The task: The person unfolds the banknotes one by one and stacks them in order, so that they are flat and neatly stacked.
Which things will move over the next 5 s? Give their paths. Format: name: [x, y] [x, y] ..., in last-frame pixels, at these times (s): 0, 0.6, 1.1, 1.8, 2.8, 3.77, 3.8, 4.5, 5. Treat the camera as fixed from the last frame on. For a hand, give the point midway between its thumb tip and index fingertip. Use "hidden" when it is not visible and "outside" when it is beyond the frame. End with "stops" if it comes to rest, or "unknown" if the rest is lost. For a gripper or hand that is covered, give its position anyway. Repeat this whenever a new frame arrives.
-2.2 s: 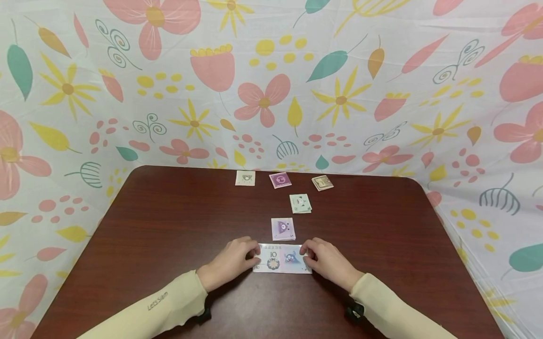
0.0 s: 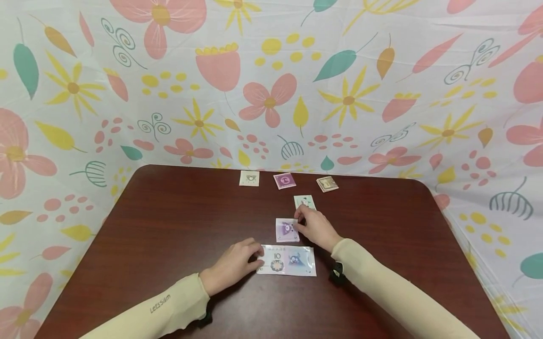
light purple 5 banknote: [287, 230] [289, 228] [293, 228] [291, 241] [289, 248] [279, 235] stops
left hand: [272, 260] [272, 260] [273, 261] [274, 254] [283, 247] [276, 241] stops
right hand: [304, 222] [307, 217] [309, 218] [303, 226] [293, 234] [303, 222] [303, 222] [299, 226] [299, 227]

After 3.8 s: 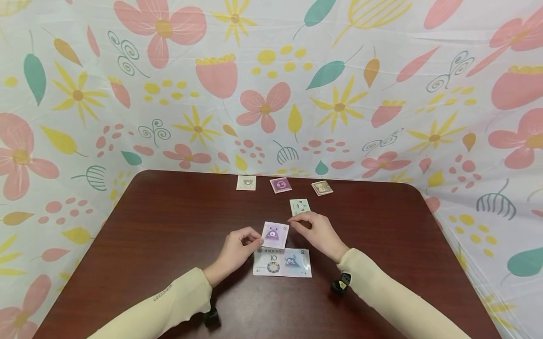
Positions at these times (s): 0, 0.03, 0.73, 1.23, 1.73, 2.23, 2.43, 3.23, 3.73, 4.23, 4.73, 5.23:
light purple 5 banknote: [275, 235] [275, 235] [273, 231] [275, 232] [278, 234] [278, 241] [277, 246] [279, 238] [280, 241] [281, 252] [281, 261] [281, 261]
left hand: [272, 242] [271, 241] [272, 239] [273, 239] [273, 241] [267, 231] [269, 231] [265, 235] [265, 238] [267, 249] [267, 258] [269, 259]
right hand: [298, 223] [298, 223] [294, 227] [294, 229] [297, 231] [298, 237] [298, 239] [311, 235] [314, 234] [314, 248] [312, 258] [312, 258]

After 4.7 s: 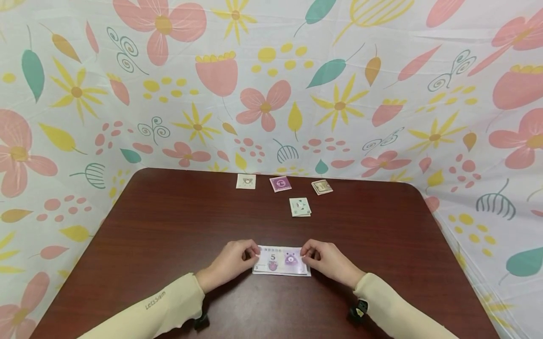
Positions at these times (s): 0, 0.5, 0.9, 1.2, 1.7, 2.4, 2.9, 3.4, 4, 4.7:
green 2 banknote: [300, 206] [300, 206] [300, 206] [300, 206] [300, 206] [299, 207] [299, 208] [300, 210] [299, 217] [297, 231]
right hand: [312, 257] [312, 257] [311, 258] [311, 258] [313, 227] [313, 201] [316, 204] [317, 204] [314, 208] [308, 219]

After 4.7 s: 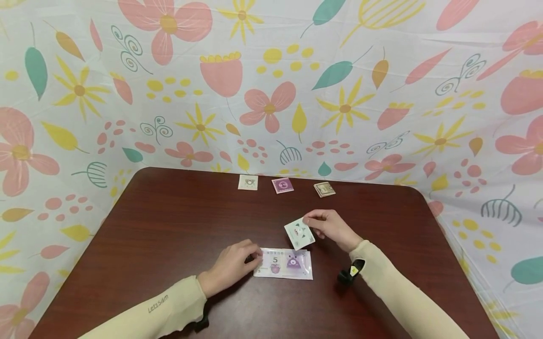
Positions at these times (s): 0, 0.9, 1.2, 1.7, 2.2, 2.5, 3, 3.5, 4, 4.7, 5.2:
green 2 banknote: [300, 234] [287, 251] [287, 252] [287, 250] [279, 241] [277, 238] [277, 237] [278, 237] [280, 239] [280, 247] [282, 246]
left hand: [270, 259] [283, 245] [283, 247] [283, 248] [275, 242] [274, 240] [274, 240] [275, 241] [274, 241] [274, 232] [277, 233]
right hand: [311, 221] [293, 237] [293, 237] [293, 234] [299, 231] [298, 232] [296, 231] [298, 231] [300, 233] stops

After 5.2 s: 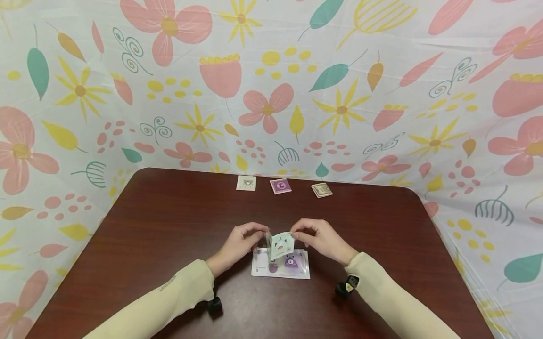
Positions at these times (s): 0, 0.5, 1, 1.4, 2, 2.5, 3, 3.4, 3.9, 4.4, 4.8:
green 2 banknote: [279, 245] [277, 238] [278, 237] [278, 238] [281, 248] [280, 260] stops
left hand: [275, 232] [267, 236] [263, 234] [262, 231] [268, 247] [267, 257] [268, 259] [268, 259] [263, 253] [249, 208] [247, 183]
right hand: [299, 236] [306, 231] [309, 232] [310, 236] [312, 247] [309, 258] [308, 260] stops

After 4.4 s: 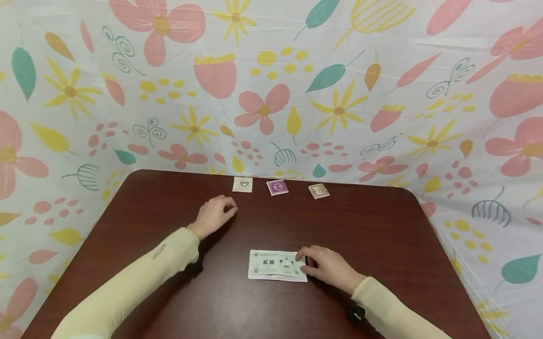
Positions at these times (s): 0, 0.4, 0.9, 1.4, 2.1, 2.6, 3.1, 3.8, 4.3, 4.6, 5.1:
pale cream banknote: [243, 185] [243, 185] [244, 184] [241, 189] [239, 193] [241, 202] [247, 209] [258, 219] [272, 225] stops
left hand: [245, 210] [243, 185] [248, 180] [243, 187] [238, 190] [241, 197] [246, 205] [256, 220] [269, 227] [272, 228] [274, 236]
right hand: [308, 265] [308, 265] [308, 265] [308, 266] [308, 266] [308, 266] [308, 266] [308, 265] [296, 245] [293, 240] [295, 235]

